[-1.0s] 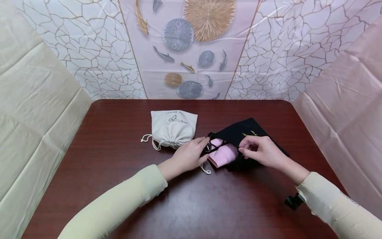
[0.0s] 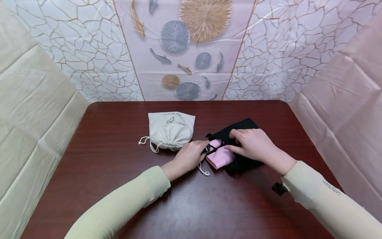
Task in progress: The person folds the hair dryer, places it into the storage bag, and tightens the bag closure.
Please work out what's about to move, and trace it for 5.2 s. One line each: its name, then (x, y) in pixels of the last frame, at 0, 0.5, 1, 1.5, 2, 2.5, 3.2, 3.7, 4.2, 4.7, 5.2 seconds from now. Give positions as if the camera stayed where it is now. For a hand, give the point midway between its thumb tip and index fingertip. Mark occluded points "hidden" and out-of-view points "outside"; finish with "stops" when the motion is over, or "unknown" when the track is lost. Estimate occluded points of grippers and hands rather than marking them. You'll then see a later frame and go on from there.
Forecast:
pink folding hair dryer: (220, 155) (221, 154) (223, 154) (224, 156) (225, 156) (230, 158) (228, 162) hidden hidden hidden (234, 152)
black drawstring storage bag: (242, 141) (245, 140) (249, 138) (251, 139) (251, 138) (247, 140) (248, 144) (247, 143) (240, 137) (239, 134) (239, 134)
left hand: (211, 149) (212, 144) (217, 143) (215, 144) (217, 145) (221, 150) (218, 148) (216, 145) (213, 147) (217, 146) (219, 146)
right hand: (233, 144) (229, 142) (228, 142) (231, 145) (229, 143) (230, 145) (235, 164) (235, 164) (236, 158) (237, 154) (253, 161)

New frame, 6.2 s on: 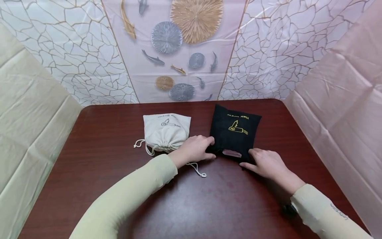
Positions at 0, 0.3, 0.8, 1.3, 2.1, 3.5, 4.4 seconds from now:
pink folding hair dryer: (232, 153) (232, 153) (232, 153) (232, 153) (236, 131) hidden hidden
black drawstring storage bag: (235, 133) (234, 133) (234, 133) (234, 133) (235, 127) (229, 129) (231, 144)
left hand: (217, 150) (217, 149) (212, 149) (211, 146) (211, 126) (171, 119) (183, 142)
right hand: (250, 161) (251, 161) (257, 165) (254, 163) (269, 138) (296, 146) (276, 143)

